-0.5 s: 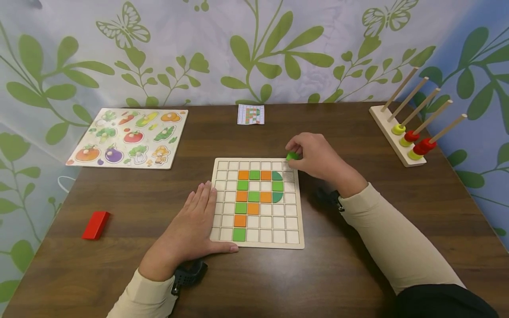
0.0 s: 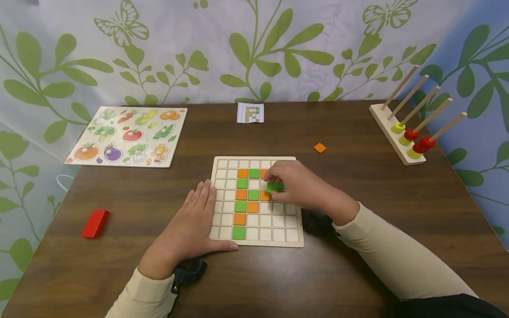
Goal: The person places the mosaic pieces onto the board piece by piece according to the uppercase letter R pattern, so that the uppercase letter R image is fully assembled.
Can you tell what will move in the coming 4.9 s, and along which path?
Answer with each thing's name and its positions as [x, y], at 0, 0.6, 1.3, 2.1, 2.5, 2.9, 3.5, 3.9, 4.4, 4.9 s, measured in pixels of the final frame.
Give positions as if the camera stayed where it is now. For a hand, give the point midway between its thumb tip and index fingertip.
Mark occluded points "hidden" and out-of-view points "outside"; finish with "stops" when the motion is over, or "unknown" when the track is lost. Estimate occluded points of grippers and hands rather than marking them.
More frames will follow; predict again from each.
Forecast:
green square mosaic tile: [274, 186] [265, 216] [265, 220] stops
right hand: [272, 188] [265, 221] [266, 227] [266, 218] [276, 185] [297, 151] [314, 141] [319, 140] stops

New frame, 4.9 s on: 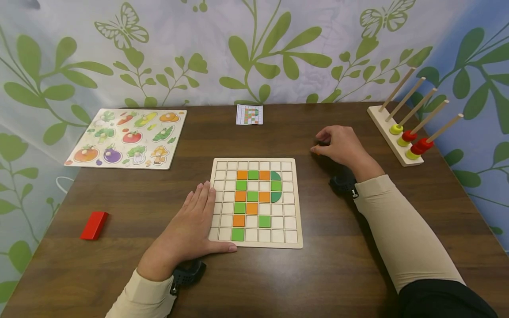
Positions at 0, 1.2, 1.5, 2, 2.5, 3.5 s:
orange square mosaic tile: hidden [312, 155] [304, 163] [288, 195] [277, 227] hidden
right hand: [319, 144] [315, 155] [305, 165] [289, 199] [278, 231] [280, 244]

